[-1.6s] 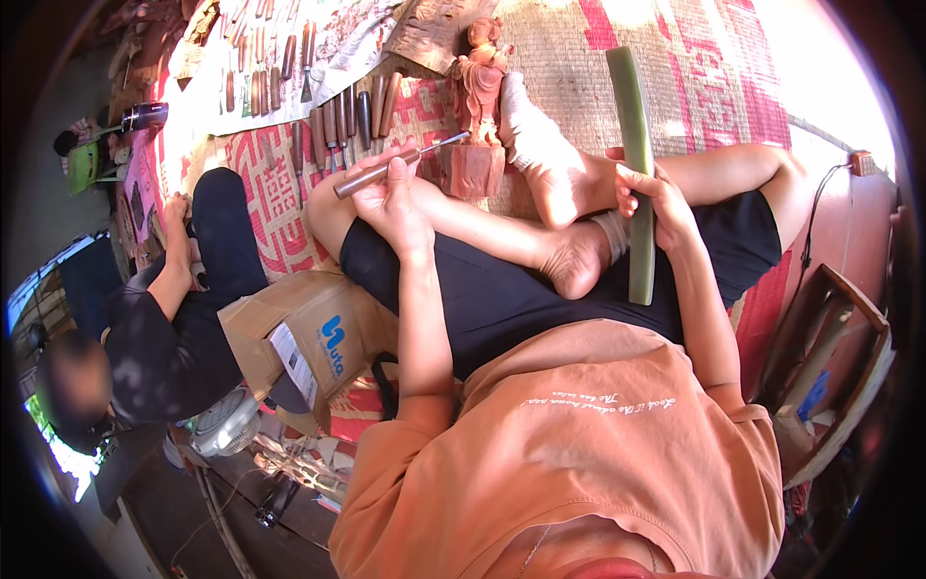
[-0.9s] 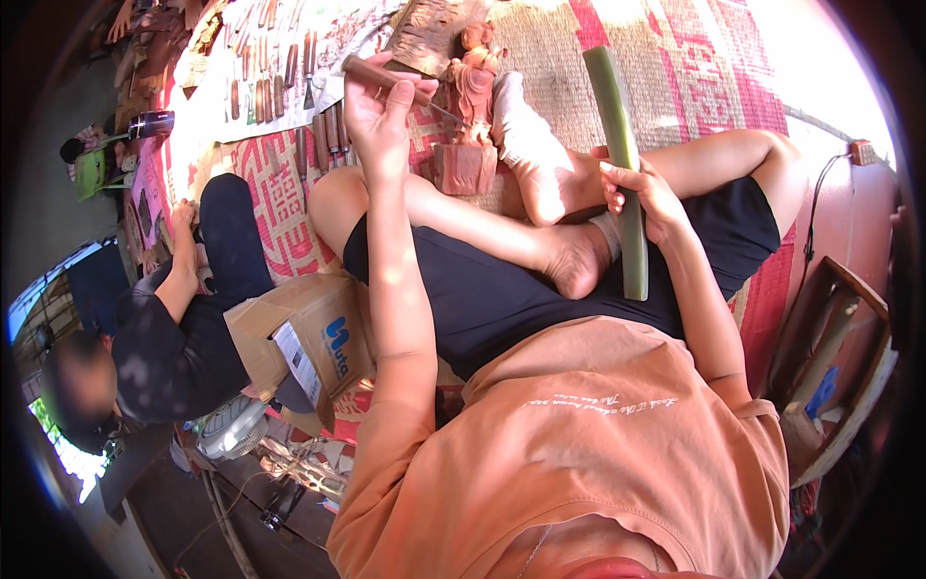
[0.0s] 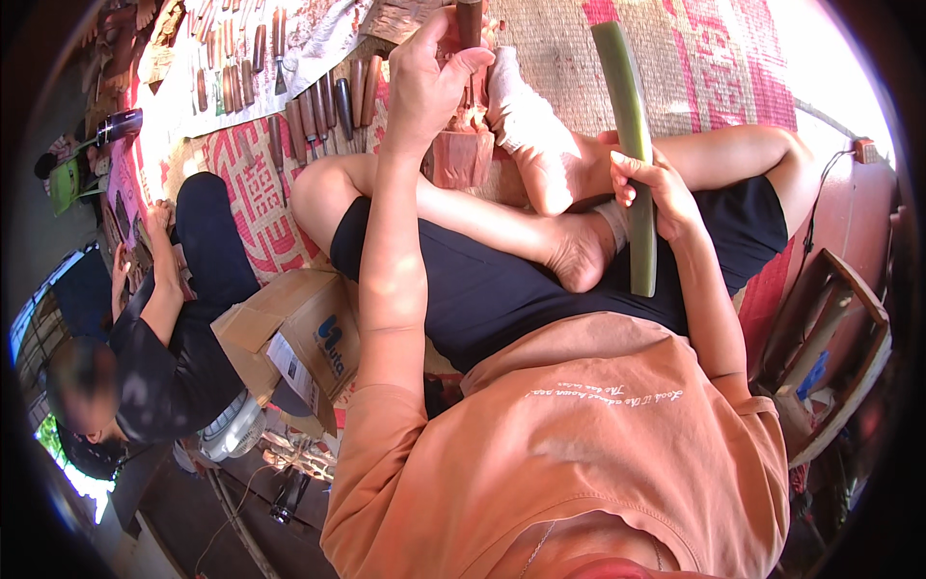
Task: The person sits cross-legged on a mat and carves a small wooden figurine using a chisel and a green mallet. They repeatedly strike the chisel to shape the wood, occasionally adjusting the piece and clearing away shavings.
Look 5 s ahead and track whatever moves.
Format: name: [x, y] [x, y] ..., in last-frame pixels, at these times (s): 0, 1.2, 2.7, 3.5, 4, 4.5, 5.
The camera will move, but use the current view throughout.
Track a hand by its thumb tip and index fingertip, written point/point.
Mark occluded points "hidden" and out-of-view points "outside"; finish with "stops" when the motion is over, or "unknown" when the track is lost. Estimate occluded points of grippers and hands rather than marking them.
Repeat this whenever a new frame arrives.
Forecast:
thin chisel with brown wooden handle: [470, 41] [442, 34] [458, 54] [455, 43] [443, 37] [435, 45] [408, 64]
left hand: [494, 47]/[479, 29] [456, 28]/[443, 14] [475, 62]/[470, 42] [469, 30]/[460, 15] [464, 25]/[455, 10] [437, 32]/[427, 22] [415, 50]/[400, 44]

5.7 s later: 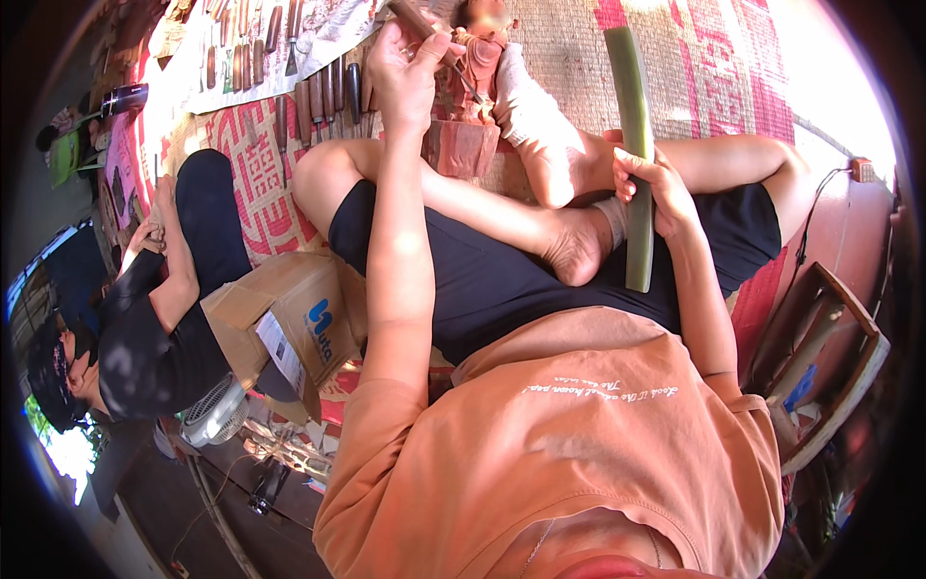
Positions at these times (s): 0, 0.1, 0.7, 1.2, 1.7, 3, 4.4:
thin chisel with brown wooden handle: [435, 41] [449, 40] [465, 29] [454, 32] [442, 41] [412, 55] [432, 40]
left hand: [449, 35]/[433, 23] [463, 36]/[451, 20] [482, 28]/[471, 13] [456, 24]/[448, 14] [449, 34]/[435, 19] [407, 38]/[397, 30] [436, 30]/[425, 22]

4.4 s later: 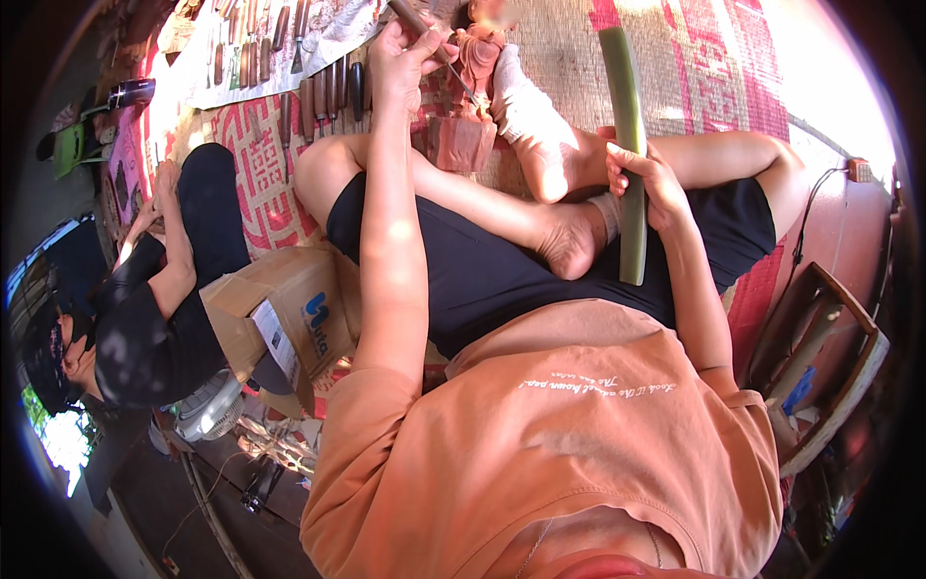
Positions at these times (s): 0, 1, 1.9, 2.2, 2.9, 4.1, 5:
green mallet stick: [632, 153] [629, 156] [631, 154] [631, 156] [619, 152] [602, 137] [602, 137]
thin chisel with brown wooden handle: [431, 41] [415, 53] [426, 42] [378, 66] [435, 50] [435, 60] [430, 59]
left hand: [436, 31]/[425, 23] [415, 41]/[405, 36] [430, 32]/[422, 27] [356, 50]/[359, 52] [454, 46]/[461, 54] [450, 62]/[451, 78] [445, 61]/[445, 71]
right hand: [610, 148]/[601, 135] [612, 147]/[602, 136] [612, 147]/[602, 135] [612, 151]/[604, 139] [598, 132]/[598, 127] [576, 133]/[578, 129] [578, 130]/[580, 125]

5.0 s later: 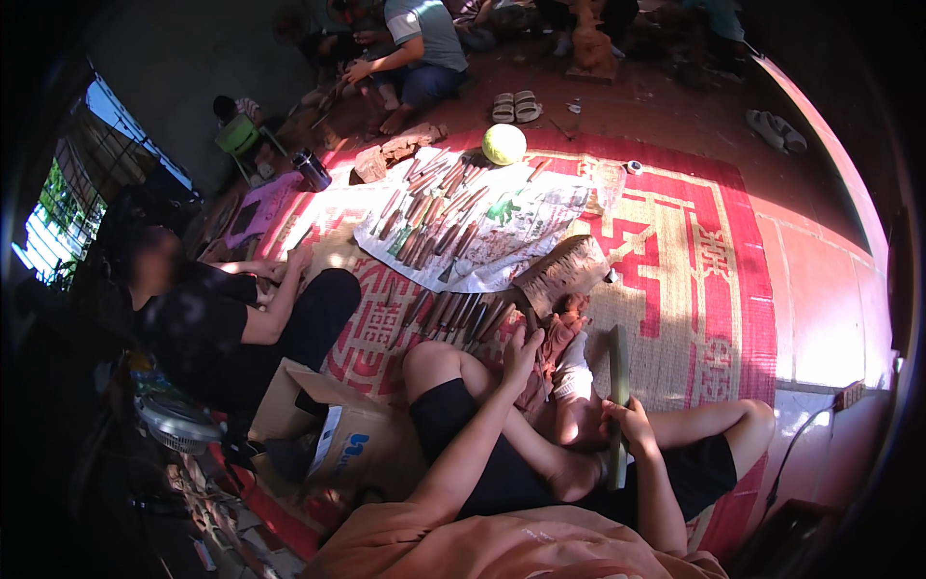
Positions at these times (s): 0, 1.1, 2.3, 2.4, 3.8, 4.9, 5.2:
green mallet stick: [619, 407] [619, 408] [600, 415] [601, 416] [671, 428] [604, 413] [606, 413]
thin chisel with brown wooden handle: [531, 324] [533, 321] [526, 320] [527, 321] hidden [508, 334] [506, 336]
left hand: [539, 330]/[536, 337] [539, 329]/[536, 332] [536, 330]/[530, 329] [534, 331]/[528, 330] [542, 331]/[533, 342] [519, 332]/[510, 320] [508, 330]/[504, 322]

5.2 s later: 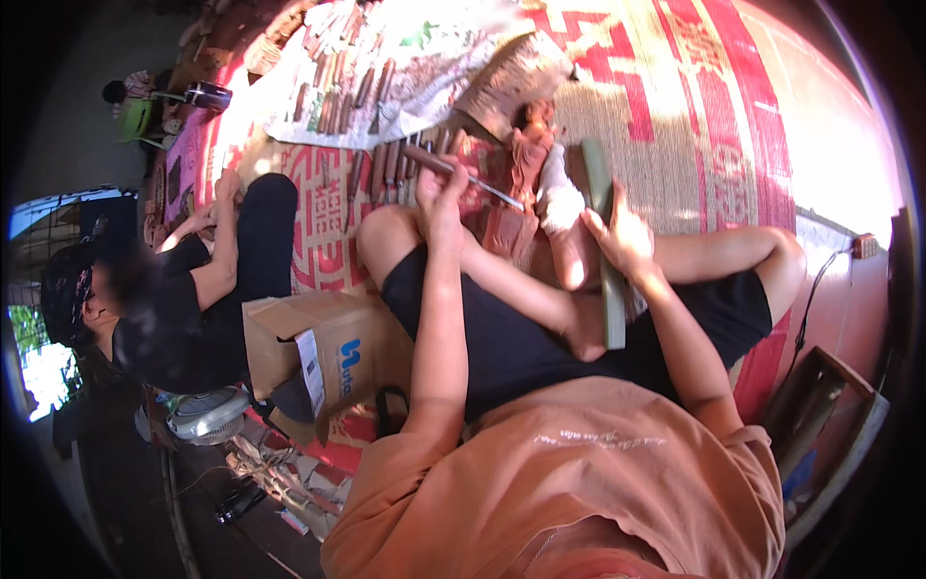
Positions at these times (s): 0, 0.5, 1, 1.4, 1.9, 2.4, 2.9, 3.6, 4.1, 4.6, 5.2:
thin chisel with brown wooden handle: [460, 175] [463, 159] [468, 163] [468, 160] [477, 154] [475, 159] [468, 163] [468, 166] [465, 169] [469, 165] [451, 179]
left hand: [461, 167]/[453, 158] [470, 151]/[457, 140] [478, 156]/[466, 142] [477, 153]/[465, 140] [486, 147]/[475, 136] [480, 149]/[472, 141] [475, 154]/[466, 145] [477, 158]/[466, 148] [471, 160]/[458, 151] [478, 158]/[465, 148] [447, 171]/[439, 167]

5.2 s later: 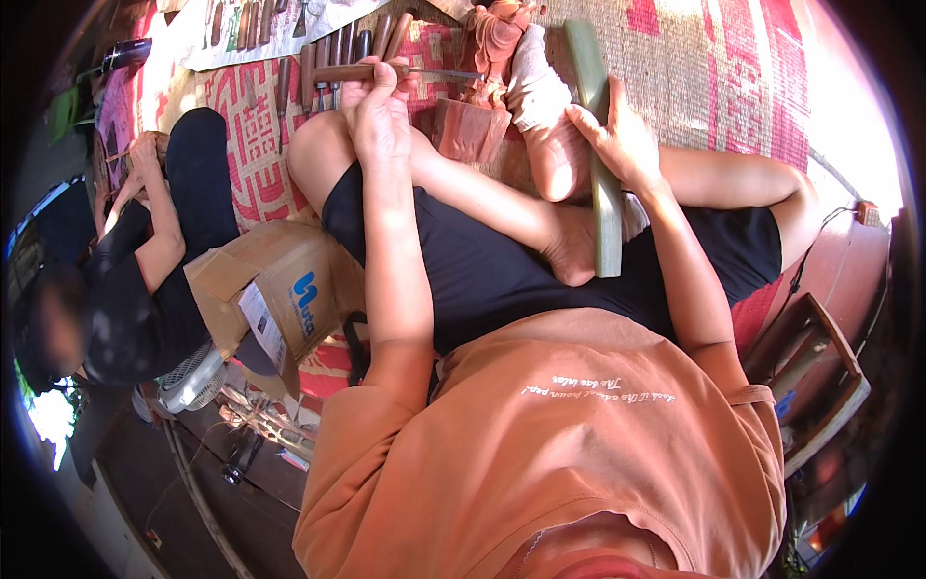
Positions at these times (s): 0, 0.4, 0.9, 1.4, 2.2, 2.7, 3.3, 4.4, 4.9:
thin chisel with brown wooden handle: [396, 72] [408, 71] [415, 66] [403, 98] [398, 93] [464, 66] [437, 21] [313, 85] [328, 74]
chisel with dark wooden handle: [282, 93] [282, 93] [282, 93] [282, 93] [282, 93] [282, 93] [282, 93] [282, 93] [253, 86]
left hand: [390, 64]/[380, 59] [415, 60]/[401, 54] [421, 55]/[410, 48] [418, 87]/[391, 83] [390, 86]/[378, 85] [479, 100]/[460, 85] [460, 33]/[441, 34] [322, 98]/[305, 89] [261, 77]/[256, 77]

